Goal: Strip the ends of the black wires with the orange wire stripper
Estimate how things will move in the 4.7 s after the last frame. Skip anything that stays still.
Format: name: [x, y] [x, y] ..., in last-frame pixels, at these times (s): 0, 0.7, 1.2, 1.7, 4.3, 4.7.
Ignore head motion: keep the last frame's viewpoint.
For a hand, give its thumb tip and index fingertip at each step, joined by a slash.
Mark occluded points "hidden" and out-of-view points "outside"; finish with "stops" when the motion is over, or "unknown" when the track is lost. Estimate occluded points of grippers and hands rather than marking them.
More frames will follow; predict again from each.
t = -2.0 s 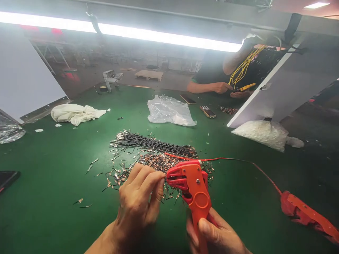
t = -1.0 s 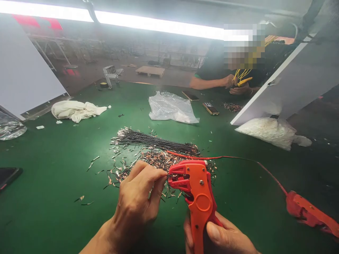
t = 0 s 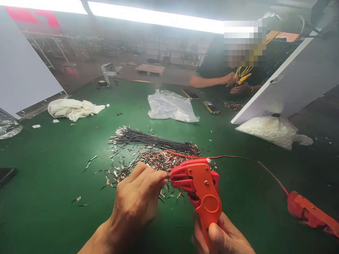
orange wire stripper: [209, 203] [203, 201] [204, 202] [205, 199] [214, 194] [185, 201]
short black wire piece: [169, 176] [170, 174] [169, 176] [167, 175] [157, 173] [163, 173]
left hand: [160, 177]/[167, 178] [159, 178]/[168, 177] [160, 177]/[168, 178] [160, 178]/[167, 177] [152, 177]/[157, 179] [156, 176]/[162, 175]
right hand: [209, 227]/[197, 247] [209, 222]/[193, 246] [207, 223]/[193, 231] [207, 221]/[194, 244] [216, 219]/[188, 208] [190, 210]/[193, 190]

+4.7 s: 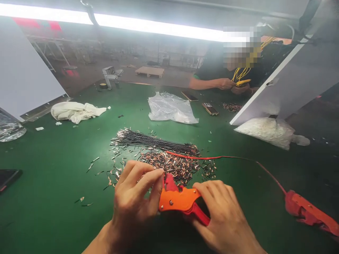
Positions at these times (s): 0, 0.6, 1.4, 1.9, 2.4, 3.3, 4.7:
orange wire stripper: [185, 200] [180, 213] stops
left hand: [157, 176]/[164, 174] [169, 185]/[177, 187] [183, 201]/[182, 213] [182, 201]/[182, 218] [169, 186]/[175, 191] [148, 169]/[153, 159] [151, 167]/[152, 170]
right hand: [190, 209]/[193, 190] [199, 192]/[194, 185] [194, 198]/[188, 204] [194, 197]/[191, 208] [199, 185]/[195, 188] [191, 211]/[185, 195] [187, 160]/[190, 161]

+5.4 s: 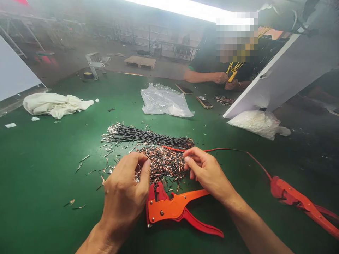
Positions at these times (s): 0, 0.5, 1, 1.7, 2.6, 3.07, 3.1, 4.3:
orange wire stripper: [177, 207] [177, 207] [177, 207] [177, 207] [177, 207] [177, 207] [177, 207] [181, 181]
short black wire piece: hidden hidden hidden [154, 160] [160, 163] [147, 159] [147, 159] hidden
left hand: [147, 162]/[147, 164] [145, 163]/[148, 163] [147, 165]/[151, 165] [147, 166]/[152, 167] [156, 167]/[160, 172] [146, 162]/[148, 165] [145, 161]/[147, 166] [150, 173]/[155, 173]
right hand: [187, 156]/[184, 160] [180, 158]/[176, 159] [176, 157]/[170, 154] [164, 158]/[160, 162] [168, 162]/[164, 166] [188, 236]/[180, 194] [192, 253]/[182, 200] [190, 219]/[168, 196]

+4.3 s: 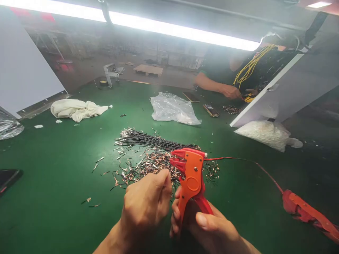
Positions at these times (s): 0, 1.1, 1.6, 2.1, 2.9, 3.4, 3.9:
orange wire stripper: [192, 186] [195, 191] [199, 184] [219, 167] [216, 168] [210, 170] [207, 174]
left hand: [165, 176]/[169, 176] [184, 200]/[187, 200] [180, 193]/[183, 205] [150, 165]/[149, 159] [166, 164]/[165, 158] [185, 176]/[183, 181] [186, 179]/[188, 185]
right hand: [203, 222]/[180, 200] [196, 213]/[180, 199] [198, 202]/[186, 198] [216, 184]/[205, 178] [212, 184]/[202, 179] [211, 191]/[193, 182] [214, 198]/[191, 191]

